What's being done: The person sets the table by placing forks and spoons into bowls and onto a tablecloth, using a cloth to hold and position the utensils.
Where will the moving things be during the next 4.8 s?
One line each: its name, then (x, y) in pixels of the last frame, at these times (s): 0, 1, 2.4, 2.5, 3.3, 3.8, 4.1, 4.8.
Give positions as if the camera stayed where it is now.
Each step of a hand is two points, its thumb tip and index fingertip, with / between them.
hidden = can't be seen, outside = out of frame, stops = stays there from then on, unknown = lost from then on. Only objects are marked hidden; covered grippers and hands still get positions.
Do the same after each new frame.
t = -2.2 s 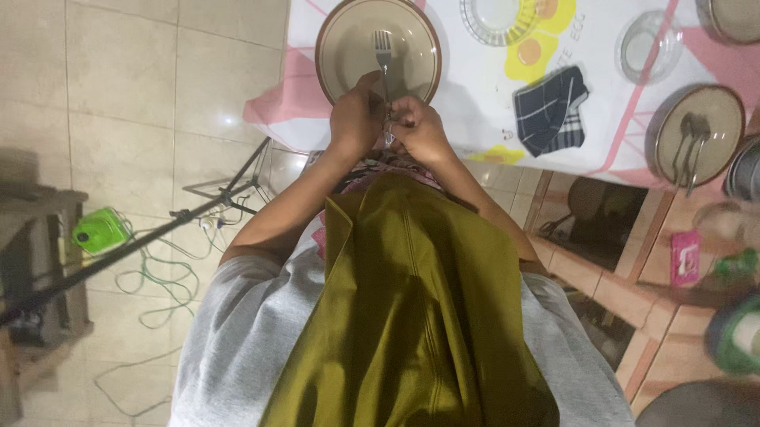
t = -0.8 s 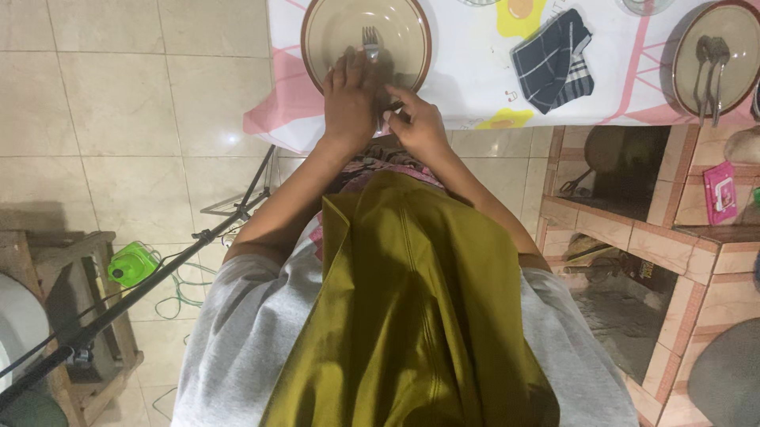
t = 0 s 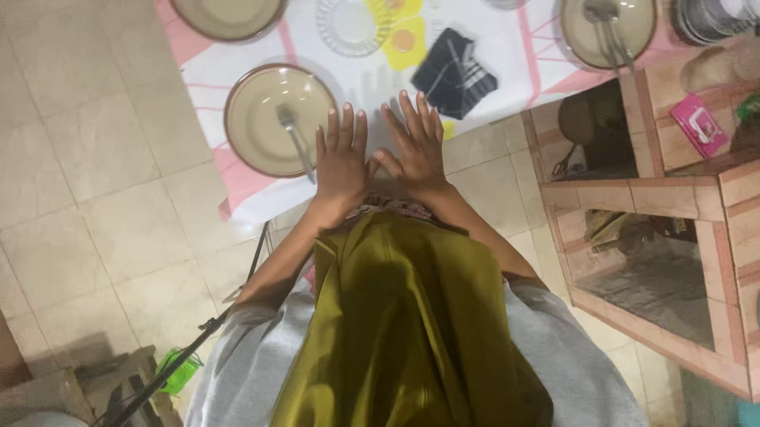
left hand: (381, 157)/(361, 112) (541, 161)/(547, 113) (627, 83)/(644, 36) (636, 68)/(664, 22) (686, 36)/outside (735, 2)/outside (707, 7)/outside (716, 10)/outside
right hand: (373, 152)/(385, 106) (548, 149)/(580, 109) (652, 67)/(677, 40) (651, 59)/(675, 35) outside outside outside outside

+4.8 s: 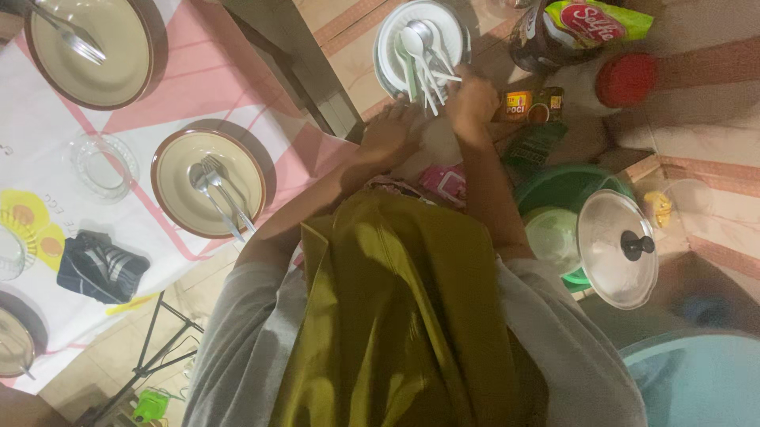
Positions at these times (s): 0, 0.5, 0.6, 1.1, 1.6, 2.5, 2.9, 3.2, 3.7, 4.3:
metal fork: hidden hidden hidden hidden hidden hidden (438, 58) (436, 56) (424, 60) (357, 71)
left hand: (421, 145)/(416, 104) (421, 144)/(423, 106) (421, 146)/(419, 105) (424, 145)/(421, 109) (422, 143)/(424, 115) (419, 121)/(413, 102) (418, 118)/(414, 101) (415, 117)/(416, 107) (408, 90)/(422, 99) (365, 71)/(370, 84)
right hand: (450, 83)/(456, 71) (457, 81)/(467, 55) (448, 85)/(461, 65) (437, 88)/(448, 92) (435, 94)/(463, 63) (449, 76)/(445, 71) (443, 71)/(443, 66) (454, 66)/(452, 56) (433, 78)/(428, 69) (379, 113)/(363, 94)

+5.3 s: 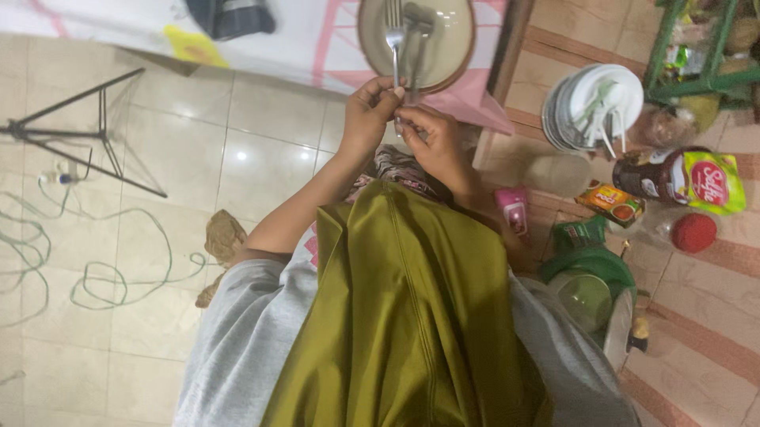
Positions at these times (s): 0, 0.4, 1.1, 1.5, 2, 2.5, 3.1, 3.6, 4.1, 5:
metal fork: (395, 65) (319, 46) (272, 59) (273, 49) (294, 23) (291, 16) (303, 29) (287, 35) (268, 35) (236, 1)
dark plaid cloth: (230, 15) (230, 15) (230, 15) outside (320, 29) (312, 30) (271, 11) (261, 45) (251, 59) (245, 63)
left hand: (399, 91)/(404, 86) (329, 74)/(332, 64) (285, 80)/(289, 73) (283, 68)/(286, 60) (302, 45)/(305, 37) (296, 43)/(299, 36) (302, 61)/(304, 57) (267, 27)/(259, 14) (251, 9)/(249, 12) outside
right hand: (400, 127)/(396, 110) (329, 108)/(320, 97) (295, 101)/(284, 95) (299, 61)/(294, 57) (330, 37)/(349, 46) (341, 30)/(348, 37) (311, 35)/(309, 30) (291, 44)/(292, 40) (268, 52)/(273, 48) (284, 66)/(287, 65)

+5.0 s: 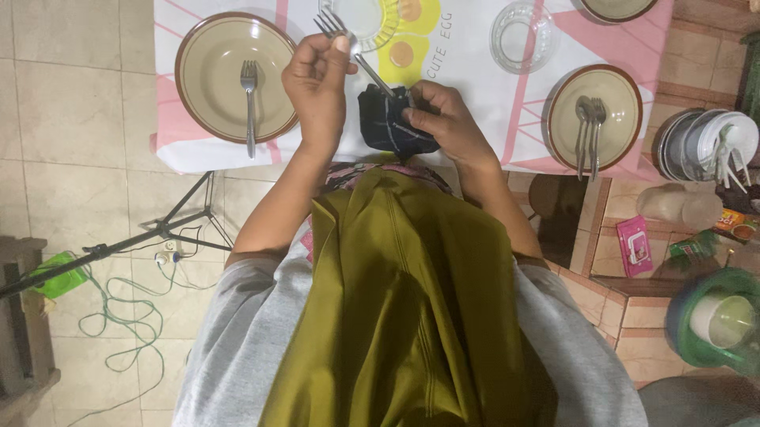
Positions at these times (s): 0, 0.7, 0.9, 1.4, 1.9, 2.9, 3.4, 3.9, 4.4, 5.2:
metal fork: (362, 62) (363, 62) (388, 71) (367, 64) (391, 75) (367, 39) (421, 85) (422, 93) stops
dark plaid cloth: (393, 122) (394, 127) (399, 121) (385, 117) (395, 117) (396, 106) (409, 76) (429, 65) stops
left hand: (343, 42)/(344, 48) (342, 41)/(343, 41) (376, 57)/(372, 56) (349, 46)/(350, 50) (379, 64)/(379, 60) (367, 55)/(371, 58) (408, 104)/(403, 104) (412, 111)/(406, 112) stops
right hand: (406, 114)/(407, 112) (406, 119)/(411, 120) (415, 111)/(419, 111) (393, 102)/(407, 103) (405, 102)/(405, 98) (412, 93)/(419, 97) (436, 68)/(440, 77) (461, 59)/(463, 71) (455, 65)/(461, 78) (456, 63)/(459, 71)

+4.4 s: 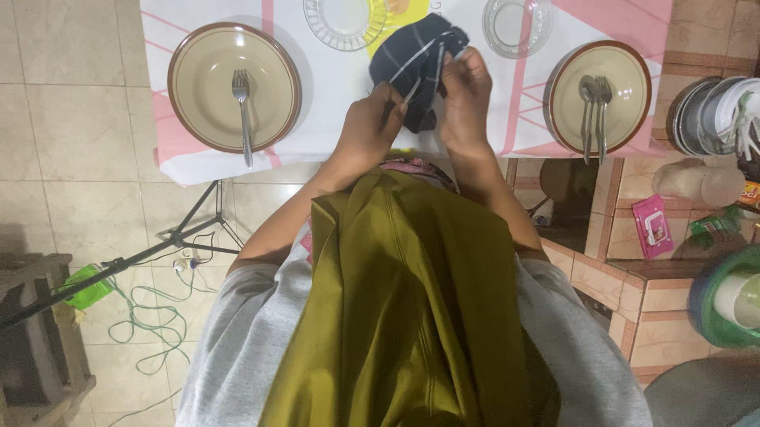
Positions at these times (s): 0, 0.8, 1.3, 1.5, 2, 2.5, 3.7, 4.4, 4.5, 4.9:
metal fork: (411, 90) (411, 90) (404, 89) (408, 90) (400, 88) (407, 91) (404, 78) (406, 87) (404, 87) (403, 75)
dark plaid cloth: (416, 64) (417, 60) (394, 76) (411, 61) (394, 73) (415, 59) (381, 73) (406, 66) (401, 64) (388, 68)
right hand: (445, 56)/(452, 69) (446, 53)/(450, 62) (421, 73)/(417, 58) (436, 54)/(436, 49) (418, 66)/(415, 58) (442, 52)/(438, 53) (414, 73)/(404, 60) (449, 45)/(432, 38) (442, 50)/(425, 41) (418, 66)/(414, 64)

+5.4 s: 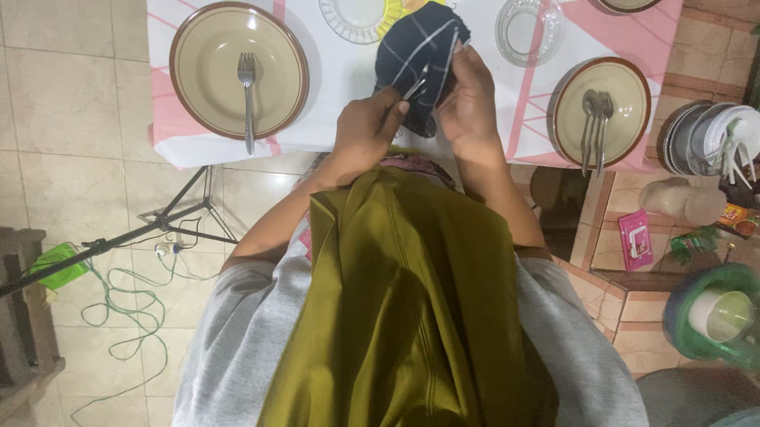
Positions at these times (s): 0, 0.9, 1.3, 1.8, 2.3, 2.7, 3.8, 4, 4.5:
metal fork: (417, 85) (416, 86) (408, 81) (418, 87) (401, 78) (372, 53) (331, 72) (329, 60) (363, 24)
dark plaid cloth: (419, 59) (413, 61) (404, 62) (417, 63) (457, 59) (413, 79) (458, 94) stops
left hand: (405, 102)/(398, 111) (406, 104)/(395, 114) (401, 96)/(394, 105) (406, 106)/(399, 116) (395, 96)/(391, 110) (367, 74)/(370, 93) (351, 85)/(346, 78) (352, 69)/(344, 69) (322, 50)/(320, 48)
right hand: (461, 45)/(442, 39) (458, 48)/(444, 39) (436, 60)/(426, 51) (464, 50)/(452, 41) (503, 39)/(500, 39) (427, 79)/(426, 73) (409, 99)/(406, 88) (372, 109)/(370, 90) outside/(407, 3)

